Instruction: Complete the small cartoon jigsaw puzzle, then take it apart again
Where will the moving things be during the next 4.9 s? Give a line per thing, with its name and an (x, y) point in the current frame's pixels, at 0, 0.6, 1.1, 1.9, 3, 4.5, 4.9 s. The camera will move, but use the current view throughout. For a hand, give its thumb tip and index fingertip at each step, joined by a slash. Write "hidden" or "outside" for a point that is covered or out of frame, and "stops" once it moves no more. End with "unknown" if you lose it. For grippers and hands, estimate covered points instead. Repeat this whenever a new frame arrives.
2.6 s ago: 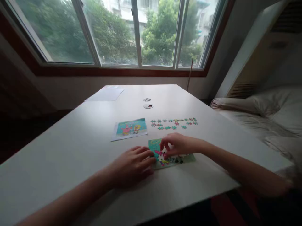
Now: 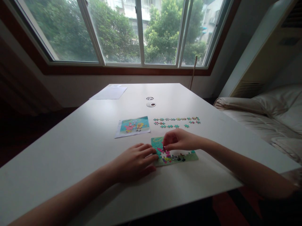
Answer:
left hand: (154, 169)/(159, 160) (154, 169)/(160, 160) (154, 169)/(159, 160) (157, 168)/(166, 155) (155, 166)/(162, 153) stops
right hand: (166, 150)/(164, 149) (165, 157)/(164, 155) (165, 153)/(167, 150) (168, 149)/(170, 147) (180, 132)/(180, 131) (197, 122)/(196, 121) (193, 124)/(192, 123)

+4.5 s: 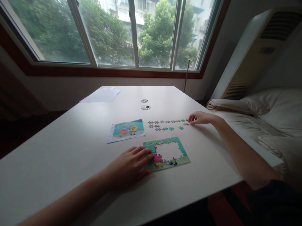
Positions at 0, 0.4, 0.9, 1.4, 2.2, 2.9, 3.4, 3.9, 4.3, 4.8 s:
pink and teal jigsaw piece: (186, 124) (186, 124) (185, 125) (166, 130) (157, 148) stops
right hand: (191, 124)/(190, 123) (187, 126)/(187, 125) (187, 128)/(186, 125) (167, 130)/(165, 130) (159, 146)/(157, 144) (158, 148)/(158, 146) (156, 150)/(158, 147) (159, 149)/(160, 149) (159, 142)/(157, 142) (151, 129)/(150, 125)

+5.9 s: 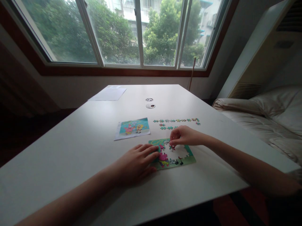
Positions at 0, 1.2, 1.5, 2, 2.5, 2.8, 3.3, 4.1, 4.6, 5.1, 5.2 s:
pink patterned jigsaw piece: (172, 148) (174, 151) (166, 150) (163, 151) (164, 151) (164, 151) hidden hidden hidden hidden hidden
pink and green jigsaw piece: (198, 124) (198, 124) (198, 124) (198, 124) (198, 124) (198, 124) (198, 124) (198, 124) (200, 124) (193, 128) (182, 136)
left hand: (155, 169)/(162, 156) (155, 169)/(163, 156) (156, 170)/(163, 156) (155, 170)/(163, 157) (155, 170)/(163, 156) (157, 168)/(165, 154) (158, 167)/(165, 153) (158, 167)/(164, 153) (158, 167)/(164, 153) (158, 175)/(168, 161) (158, 174)/(167, 161)
right hand: (171, 144)/(172, 144) (177, 155)/(175, 150) (168, 152)/(169, 149) (165, 152)/(164, 150) (167, 146)/(167, 145) (179, 139)/(177, 140) (196, 122)/(197, 123) (202, 124)/(201, 123) (200, 127)/(199, 124) (193, 130)/(193, 128) (184, 138)/(181, 136)

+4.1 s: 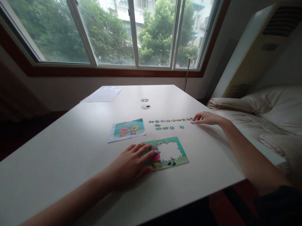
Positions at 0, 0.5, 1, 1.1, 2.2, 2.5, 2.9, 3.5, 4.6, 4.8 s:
pink and green jigsaw piece: (193, 122) (193, 124) (185, 128) (174, 136) (159, 158) (159, 158) (159, 158) hidden hidden hidden
pink and blue jigsaw piece: (158, 125) (158, 125) (158, 125) (158, 125) (158, 125) (158, 125) (158, 125) (157, 125) (162, 150) (159, 151)
left hand: (151, 168)/(158, 154) (151, 168)/(158, 153) (151, 176)/(161, 162) (151, 175)/(161, 162) (151, 175)/(161, 161) (151, 176)/(161, 162) stops
right hand: (196, 124)/(194, 122) (194, 126)/(193, 124) (187, 130)/(186, 128) (177, 138)/(175, 136) (162, 161)/(162, 157) (162, 161)/(162, 158) (163, 132)/(163, 132) (160, 127)/(160, 127) (163, 148)/(158, 149) (159, 152)/(155, 149)

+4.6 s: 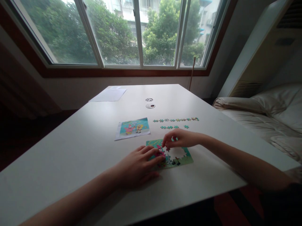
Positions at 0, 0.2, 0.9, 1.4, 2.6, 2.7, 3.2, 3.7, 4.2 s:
teal jigsaw piece: (167, 120) (167, 120) (167, 120) (167, 120) (167, 120) (167, 120) (167, 120) (163, 123) (163, 144)
left hand: (158, 175)/(167, 159) (158, 175)/(166, 159) (158, 175)/(167, 159) (158, 175)/(166, 159) (162, 179)/(171, 162) (162, 179)/(171, 161) (159, 166)/(163, 149) stops
right hand: (168, 147)/(163, 147) (165, 150)/(160, 147) (165, 150)/(163, 149) (163, 152)/(164, 149) (179, 119)/(178, 119) (174, 119)/(173, 118) (169, 123)/(168, 120) (165, 125)/(164, 123) (165, 145)/(164, 143)

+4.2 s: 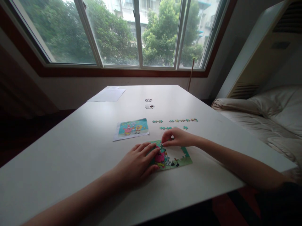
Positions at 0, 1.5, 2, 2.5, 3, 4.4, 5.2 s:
teal jigsaw piece: (172, 121) (171, 121) (169, 123) (171, 138) (168, 146) stops
right hand: (164, 146)/(163, 144) (172, 123)/(171, 122) (170, 126)/(169, 124) (172, 139)/(171, 138) (168, 145)/(167, 143) (168, 147)/(167, 145) (169, 150)/(167, 146)

